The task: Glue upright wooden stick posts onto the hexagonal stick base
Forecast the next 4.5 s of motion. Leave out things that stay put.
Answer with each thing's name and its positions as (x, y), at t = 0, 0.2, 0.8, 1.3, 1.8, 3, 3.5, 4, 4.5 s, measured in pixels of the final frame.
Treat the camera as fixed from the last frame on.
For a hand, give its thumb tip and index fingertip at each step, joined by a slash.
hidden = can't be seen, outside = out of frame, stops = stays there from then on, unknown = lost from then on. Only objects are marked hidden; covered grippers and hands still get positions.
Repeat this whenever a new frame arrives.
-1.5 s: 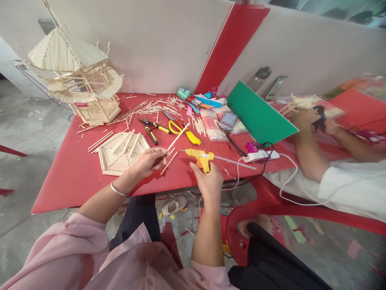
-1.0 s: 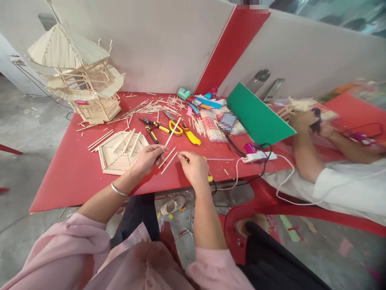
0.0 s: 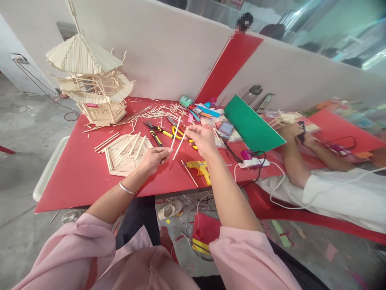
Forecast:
wooden stick post: (176, 133) (179, 136) (181, 137) (182, 140) (184, 143) (171, 157) stops
thin wooden stick: (180, 145) (183, 142) (185, 141) (186, 142) (188, 144) hidden hidden hidden hidden
thin wooden stick: (189, 173) (189, 173) (189, 173) (189, 173) (189, 173) hidden (189, 169) (184, 159) (178, 156)
left hand: (175, 150)/(171, 155) (176, 152)/(173, 155) (177, 154)/(175, 156) (180, 156)/(175, 159) (178, 158)/(175, 161) (174, 153)/(174, 149) (174, 149)/(172, 150) (173, 149)/(172, 151) (171, 149)/(169, 150)
right hand: (185, 131)/(185, 131) (189, 127)/(188, 128) (191, 127)/(190, 127) (192, 127)/(189, 125) (194, 130)/(192, 126) (175, 150)/(172, 147) (189, 176)/(192, 179) (179, 165)/(175, 164) (172, 161)/(166, 159)

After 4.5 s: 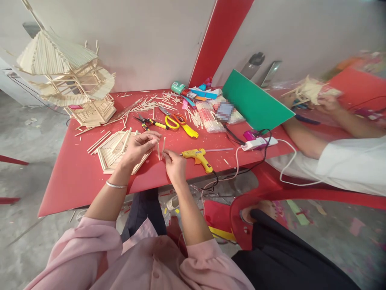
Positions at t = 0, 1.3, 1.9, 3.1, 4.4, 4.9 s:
left hand: (158, 141)/(157, 143) (162, 147)/(161, 144) (162, 147)/(163, 139) (165, 150)/(167, 143) (164, 151)/(166, 149) (159, 150)/(161, 147)
right hand: (164, 153)/(159, 152) (157, 159)/(157, 156) stops

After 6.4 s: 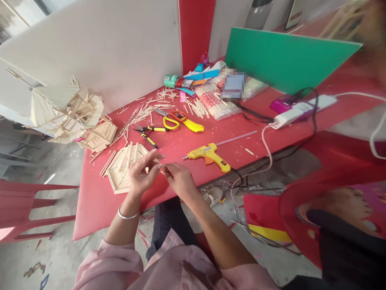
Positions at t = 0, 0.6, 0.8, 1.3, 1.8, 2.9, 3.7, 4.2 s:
left hand: (160, 165)/(155, 150) (163, 166)/(160, 151) (158, 165)/(155, 149) (149, 154)/(147, 146) (145, 152)/(142, 149) (161, 159)/(162, 154) (156, 157)/(157, 153) (154, 154)/(154, 153)
right hand: (165, 170)/(162, 171) (164, 170)/(163, 170) (163, 171)/(162, 171) (163, 171)/(162, 170) (163, 172)/(162, 169) (167, 169)/(161, 167) (171, 167)/(168, 170) (163, 174)/(166, 178)

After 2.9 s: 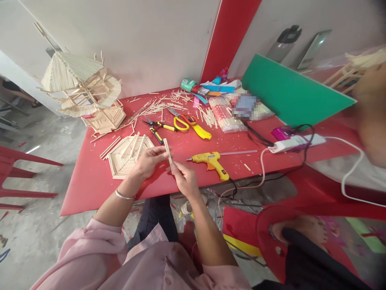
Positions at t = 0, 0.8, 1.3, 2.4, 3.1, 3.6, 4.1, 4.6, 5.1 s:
hexagonal stick base: (128, 156) (128, 156) (128, 156) (128, 156) (128, 156) (134, 161) (136, 160) (132, 160) (130, 158)
wooden stick post: (169, 155) (165, 155) (165, 152) hidden (137, 151) (141, 146) (143, 145) (125, 145) (123, 146)
left hand: (170, 154)/(170, 150) (166, 151)/(166, 147) (164, 148)/(163, 147) unknown
right hand: (173, 165)/(166, 162) (176, 164)/(172, 166) (167, 169)/(167, 174) (161, 164)/(162, 168) (135, 164)/(141, 166) (143, 158)/(146, 161) (146, 157)/(149, 158) (130, 153)/(133, 156) (126, 151)/(133, 156)

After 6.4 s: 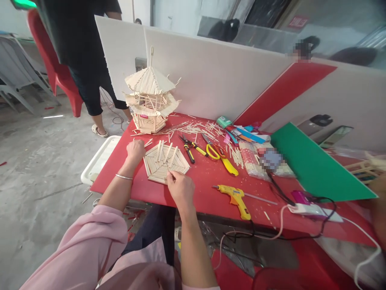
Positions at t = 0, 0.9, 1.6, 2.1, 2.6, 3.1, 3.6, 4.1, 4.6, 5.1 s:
yellow hot glue gun: (235, 196) (235, 196) (235, 196) (235, 196) (235, 196) (235, 196) (233, 194) (245, 191) (234, 190) (232, 190)
thin wooden stick: (148, 143) (208, 184) (212, 182) (208, 184) (210, 181) (205, 173) (208, 168) (212, 168) (214, 169) (216, 170)
thin wooden stick: hidden hidden hidden hidden hidden (215, 193) (227, 183) stops
left hand: (140, 149)/(143, 148) (204, 188)/(200, 189) (210, 188)/(206, 192) (203, 189)/(203, 192) (207, 191)/(205, 193) (201, 182)/(196, 188) (202, 177)/(197, 185) (207, 180)/(202, 184) (207, 181)/(204, 188) (208, 182)/(206, 190)
right hand: (170, 173)/(169, 178) (214, 180)/(211, 175) (212, 181)/(210, 180) (209, 185)/(205, 185) (209, 181)/(207, 182) (203, 183)/(201, 186) (239, 206)/(241, 197) (240, 203)/(242, 198) (227, 194)/(235, 198) (229, 195)/(234, 198)

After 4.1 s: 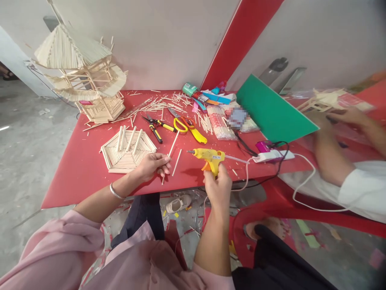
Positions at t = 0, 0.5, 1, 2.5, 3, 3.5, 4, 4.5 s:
yellow hot glue gun: (210, 158) (200, 160) (198, 161) (217, 160) (223, 159) (226, 159) (221, 159) (213, 159)
thin wooden stick: (173, 145) (174, 146) (176, 146) (184, 154) (185, 157) (185, 157) (185, 155) (182, 152)
left hand: (172, 159)/(169, 164) (171, 160)/(170, 168) (171, 161)/(171, 170) (174, 169)/(174, 174) (174, 171)/(175, 176) (173, 172)/(175, 176) (173, 171)/(175, 175) (172, 168)/(173, 172)
right hand: (206, 171)/(209, 165) (193, 166)/(202, 168) (195, 167)/(201, 168) (211, 167)/(215, 172) (215, 166)/(219, 171) (218, 166)/(221, 172) (214, 166)/(217, 171) (208, 168)/(211, 171)

